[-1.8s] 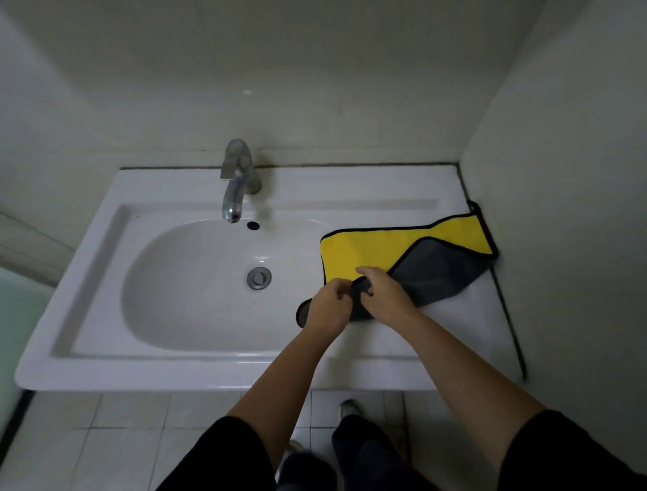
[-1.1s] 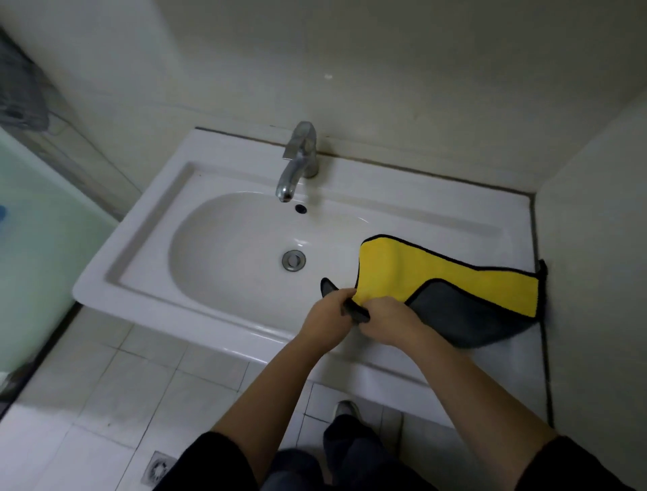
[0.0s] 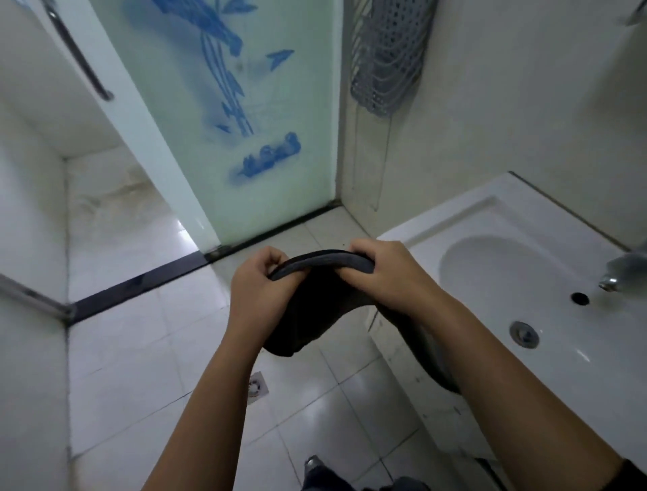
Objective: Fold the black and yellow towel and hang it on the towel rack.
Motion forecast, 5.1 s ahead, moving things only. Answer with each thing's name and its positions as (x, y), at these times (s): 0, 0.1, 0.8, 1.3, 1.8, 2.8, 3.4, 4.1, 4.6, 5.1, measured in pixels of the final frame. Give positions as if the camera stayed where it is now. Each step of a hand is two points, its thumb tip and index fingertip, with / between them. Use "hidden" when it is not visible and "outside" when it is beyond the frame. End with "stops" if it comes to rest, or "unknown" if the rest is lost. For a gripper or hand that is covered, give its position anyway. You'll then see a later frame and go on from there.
yellow and dark gray towel with black trim: (329, 292) (298, 288) (209, 209) (211, 130) (222, 81) outside outside outside outside outside
left hand: (301, 268)/(288, 274) (274, 266)/(262, 272) (192, 170)/(178, 175) (212, 111)/(202, 110) (228, 55)/(220, 49) outside outside outside outside outside
right hand: (334, 267)/(345, 271) (310, 265)/(323, 270) (204, 182)/(212, 181) (219, 111)/(208, 102) (236, 65)/(232, 65) outside outside outside outside outside

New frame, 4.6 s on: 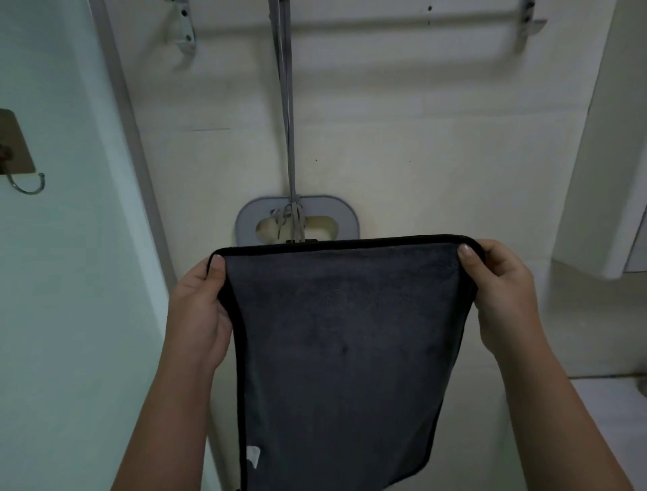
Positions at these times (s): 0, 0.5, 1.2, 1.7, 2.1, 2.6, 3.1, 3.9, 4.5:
yellow and dark gray towel with black trim: (346, 364) (372, 385) (376, 438) (382, 468) (382, 467) (379, 421) (375, 417) (400, 411) (387, 402)
left hand: (221, 254)/(247, 254) (333, 266)/(356, 267) (358, 291)/(387, 295) (341, 286)/(376, 290) (355, 283)/(379, 301) (347, 288)/(366, 282) (330, 290)/(348, 286) (357, 299)/(358, 304) (353, 280)/(361, 283)
right hand: (460, 244)/(456, 245) (385, 270)/(385, 274) (359, 302)/(361, 292) (352, 321)/(346, 294) (345, 327)/(328, 313) (399, 295)/(410, 280) (413, 313)/(401, 297) (424, 289)/(416, 289) (414, 341)/(392, 332)

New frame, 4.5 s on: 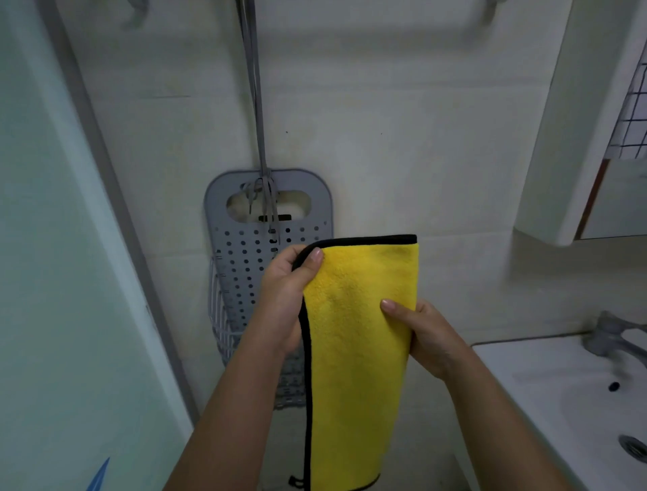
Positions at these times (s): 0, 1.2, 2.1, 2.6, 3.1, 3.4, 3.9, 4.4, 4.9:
yellow and dark gray towel with black trim: (356, 362) (356, 306) (415, 152) (414, 85) (424, 51) (443, 21) (418, 0) (407, 39) (422, 39)
left hand: (322, 249)/(330, 252) (330, 251)/(332, 237) (395, 92)/(395, 84) (399, 12)/outside outside outside outside outside outside
right hand: (380, 304)/(362, 300) (386, 229)/(377, 225) (448, 75)/(429, 81) outside/(440, 4) outside outside outside outside outside

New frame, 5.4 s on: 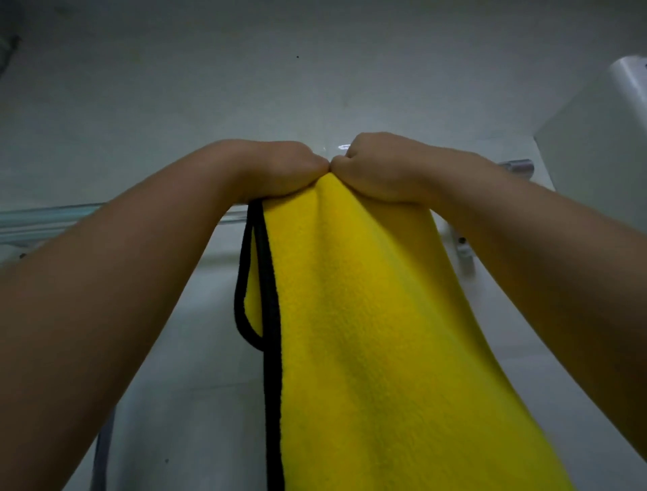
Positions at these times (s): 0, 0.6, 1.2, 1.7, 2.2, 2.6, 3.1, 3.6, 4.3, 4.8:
yellow and dark gray towel with black trim: (376, 329) (370, 333) (355, 327) (335, 280) (345, 289) (345, 289) (345, 299) (338, 293) stops
left hand: (338, 161)/(332, 188) (287, 229)/(272, 232) (266, 194)/(286, 189) (253, 144)/(238, 147) (274, 224)/(242, 194) (280, 206)/(293, 203) (281, 226)/(292, 226) (297, 311)/(302, 285) (306, 373)/(306, 349) (280, 271)/(301, 263)
right hand: (324, 152)/(339, 172) (378, 180)/(384, 146) (406, 195)/(392, 200) (389, 139)/(406, 140) (396, 194)/(391, 215) (386, 200)/(361, 208) (395, 219)/(371, 221) (394, 275)/(368, 261) (398, 347)/(372, 337) (407, 261)/(388, 247)

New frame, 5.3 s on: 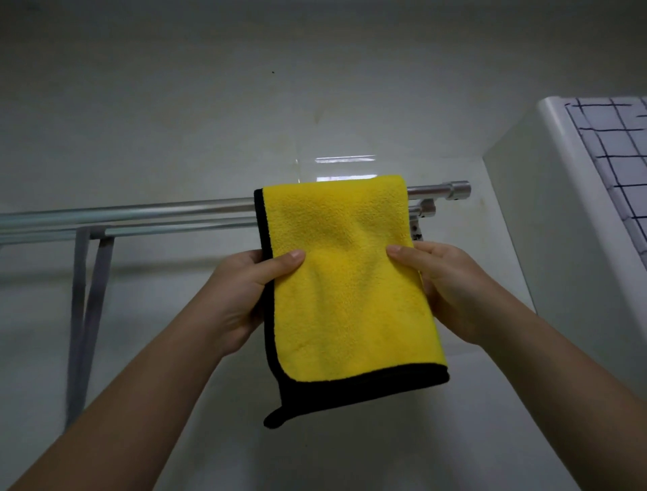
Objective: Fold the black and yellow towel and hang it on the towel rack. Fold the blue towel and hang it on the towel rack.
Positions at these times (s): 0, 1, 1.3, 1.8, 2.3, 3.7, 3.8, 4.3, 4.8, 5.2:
yellow and dark gray towel with black trim: (349, 294) (403, 293) (405, 300) (412, 300) (417, 299) (449, 307) (457, 308) (398, 327) hidden hidden
left hand: (306, 256)/(314, 253) (349, 241)/(356, 240) (346, 245)/(355, 244) (361, 299)/(363, 285) (369, 344)/(362, 326) (397, 387)/(385, 363) (400, 404)/(388, 379) outside unknown
right hand: (386, 248)/(374, 250) (424, 233)/(401, 235) (433, 234)/(410, 239) (448, 285)/(418, 282) (461, 318)/(431, 308) (431, 369)/(414, 345) (435, 384)/(411, 362) outside unknown

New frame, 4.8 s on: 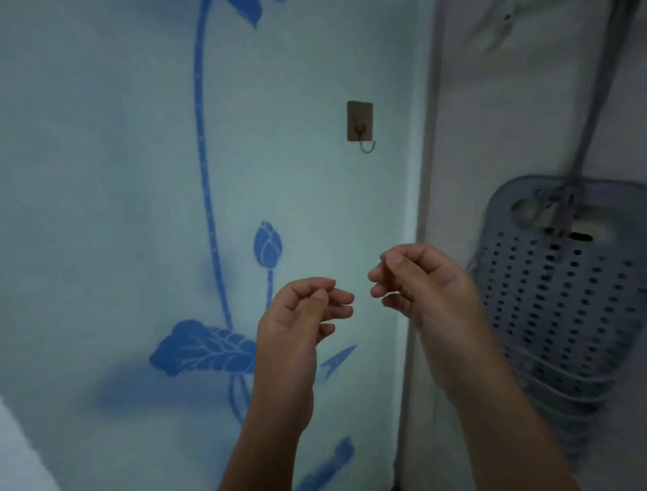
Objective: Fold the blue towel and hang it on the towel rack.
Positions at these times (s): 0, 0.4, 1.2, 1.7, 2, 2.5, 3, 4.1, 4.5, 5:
left hand: (327, 286)/(347, 284) (98, 356)/(115, 346) outside unknown
right hand: (390, 252)/(385, 260) (167, 310)/(157, 323) outside outside outside outside outside outside outside outside

